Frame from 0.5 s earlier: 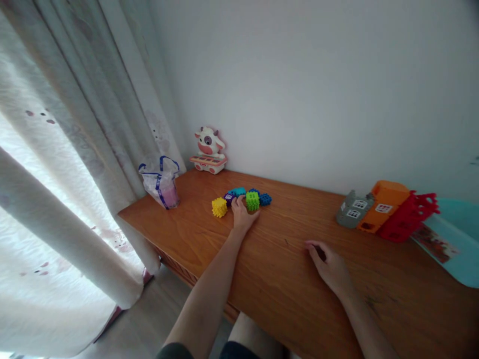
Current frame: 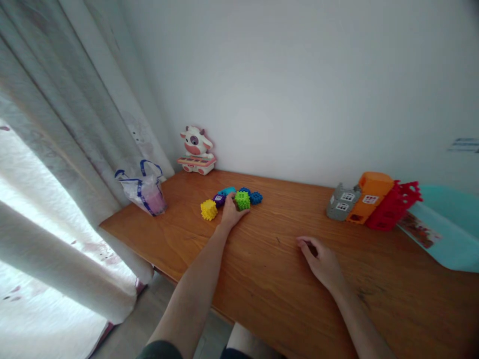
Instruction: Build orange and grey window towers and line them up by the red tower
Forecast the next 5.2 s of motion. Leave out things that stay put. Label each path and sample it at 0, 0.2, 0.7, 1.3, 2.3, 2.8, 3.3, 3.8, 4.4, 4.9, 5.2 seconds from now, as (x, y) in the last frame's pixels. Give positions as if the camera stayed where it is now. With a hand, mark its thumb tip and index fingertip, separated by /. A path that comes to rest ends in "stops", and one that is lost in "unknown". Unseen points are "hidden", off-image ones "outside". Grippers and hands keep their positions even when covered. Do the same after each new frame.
stack of green window tiles: (242, 201) (242, 200) (244, 203) (289, 224) (304, 232) (304, 232) (301, 233) stops
smaller stack of green window tiles: hidden hidden hidden hidden hidden hidden (317, 227) (329, 233) (323, 240) (319, 240) (318, 240)
left hand: (247, 210)/(236, 192) (249, 210)/(235, 192) (250, 212)/(236, 196) (293, 239)/(284, 213) (305, 245)/(302, 227) (306, 244)/(306, 227) (306, 242)/(303, 225) (304, 248)/(301, 225) (305, 245)/(304, 226) (304, 244)/(303, 225) (304, 240)/(301, 224)
right hand: (301, 240)/(297, 240) (301, 240)/(296, 240) (302, 240)/(297, 240) (296, 239)/(307, 221) (303, 239)/(305, 224) (306, 241)/(306, 223) (314, 236)/(317, 220) (324, 241)/(327, 230) (320, 248)/(321, 237) (315, 246)/(315, 237) (317, 243)/(316, 231)

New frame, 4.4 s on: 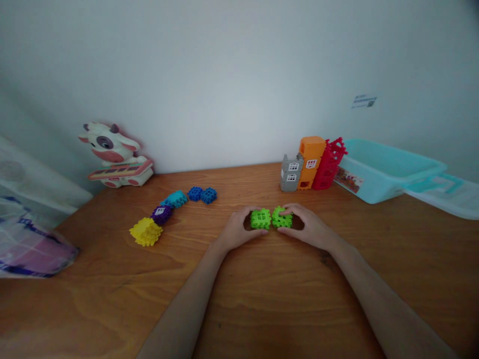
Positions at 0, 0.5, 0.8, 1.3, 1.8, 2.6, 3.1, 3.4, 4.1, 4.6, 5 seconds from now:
smaller stack of green window tiles: (282, 217) (278, 220) (277, 220) (272, 220) stops
green window tile: hidden hidden (260, 215) (258, 216) (243, 201) (231, 198) (246, 201) (249, 203) (242, 200) (249, 201) (252, 203)
green window tile: hidden hidden (277, 218) (276, 218) (289, 201) (292, 198) (291, 199) (282, 196) (283, 193) (277, 200) (277, 201)
left hand: (266, 232)/(262, 210) (265, 230)/(261, 210) (264, 226)/(259, 209) (264, 224)/(259, 208) (249, 209)/(240, 195) (230, 197)/(229, 195) (247, 198)/(245, 194) (248, 200)/(245, 198) (242, 196)/(239, 195) (252, 203)/(248, 197) (254, 205)/(254, 206)
right hand: (281, 228)/(279, 216) (275, 229)/(274, 218) (276, 225)/(274, 212) (276, 224)/(274, 211) (283, 207)/(287, 198) (289, 199)/(288, 198) (287, 198)/(290, 203) (284, 199)/(287, 199) (282, 196)/(284, 192) (280, 198)/(282, 194) (277, 202)/(275, 195)

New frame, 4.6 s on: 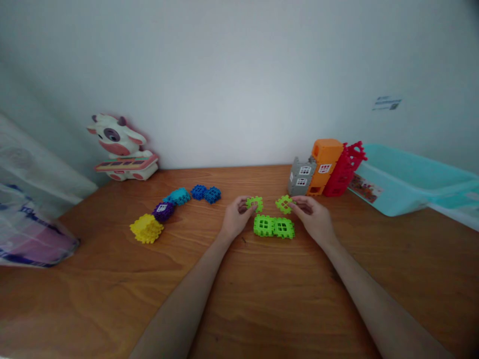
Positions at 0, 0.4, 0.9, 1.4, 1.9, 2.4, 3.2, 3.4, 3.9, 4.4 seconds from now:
green window tile: (254, 203) (257, 206) (259, 206) (258, 205) (259, 211) stops
green window tile: (284, 204) (284, 205) (281, 206) (283, 208) (280, 215) stops
left hand: (258, 205)/(253, 199) (259, 208)/(259, 209) (261, 207)/(260, 211) (259, 205)/(258, 209) (260, 209)/(259, 213) (264, 213)/(264, 211) (263, 213)/(266, 209) (263, 213)/(266, 211) (263, 214)/(264, 214) (264, 213)/(267, 213)
right hand: (288, 203)/(291, 198) (285, 206)/(283, 199) (283, 206)/(282, 199) (284, 206)/(281, 205) (282, 211)/(279, 210) (279, 212)/(276, 212) stops

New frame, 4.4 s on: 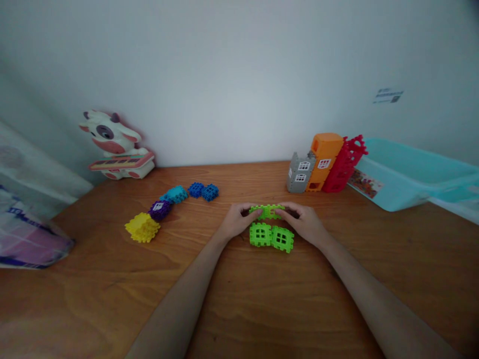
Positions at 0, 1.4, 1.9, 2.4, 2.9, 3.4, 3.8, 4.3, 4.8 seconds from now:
green window tile: (258, 211) (239, 202) (240, 203) (241, 201) (245, 203) (252, 209) (253, 207) (256, 205) (260, 208)
green window tile: (275, 211) (245, 191) (247, 192) (248, 192) (251, 192) (259, 198) (263, 200) (264, 202) (267, 204)
green window tile: hidden (287, 231) (293, 205) (292, 199) (287, 199) (280, 203) (277, 205) stops
left hand: (263, 210)/(266, 210) (238, 193)/(238, 189) (237, 194)/(244, 188) (237, 193)/(244, 186) (241, 195)/(248, 193) (253, 196)/(259, 198) (255, 197)/(261, 196) (253, 198)/(260, 197) (260, 201)/(264, 200)
right hand: (276, 210)/(272, 209) (281, 243)/(275, 225) (285, 206)/(286, 204) (287, 205)/(289, 198) (288, 203)/(287, 199) (282, 203)/(279, 201) (279, 205)/(274, 201) stops

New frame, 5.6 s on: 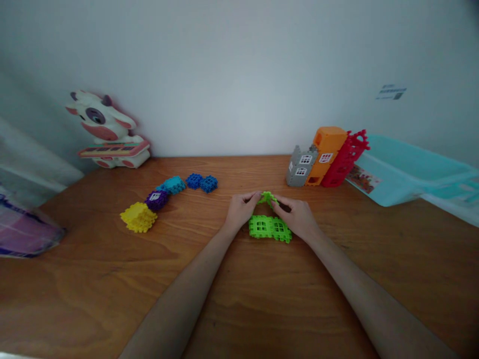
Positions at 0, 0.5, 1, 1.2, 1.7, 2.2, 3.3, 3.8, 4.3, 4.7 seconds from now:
left hand: (261, 193)/(265, 193) (256, 187)/(261, 192) (251, 190)/(254, 192) (254, 202)/(263, 195) (266, 201)/(265, 198) (263, 200)/(264, 191) (265, 213)/(271, 198) (259, 198)/(257, 184) (267, 209)/(263, 187) (269, 214)/(268, 192)
right hand: (272, 204)/(266, 195) (271, 209)/(269, 191) (273, 203)/(273, 197) (275, 200)/(276, 199) (271, 206)/(272, 194) (274, 203)/(274, 196) (273, 204)/(275, 200) (284, 195)/(284, 191) (277, 198)/(276, 190) (276, 198)/(278, 193)

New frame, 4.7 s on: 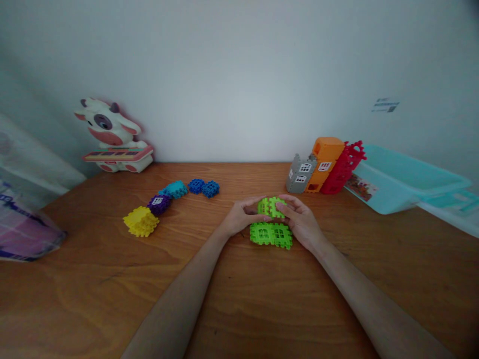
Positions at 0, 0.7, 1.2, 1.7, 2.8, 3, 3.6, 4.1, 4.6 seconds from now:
left hand: (270, 220)/(269, 197) (270, 222)/(269, 199) (260, 201)/(260, 196) (260, 198)/(264, 192) (266, 212)/(268, 198) (266, 212)/(268, 198) (266, 209)/(264, 195) (265, 205)/(264, 195) (264, 203)/(267, 197)
right hand: (277, 204)/(278, 199) (272, 206)/(275, 201) (272, 209)/(277, 192) (268, 214)/(271, 191) (270, 215)/(265, 204) (270, 216)/(264, 206) (270, 217)/(270, 196) (275, 210)/(269, 201) (275, 208)/(269, 200)

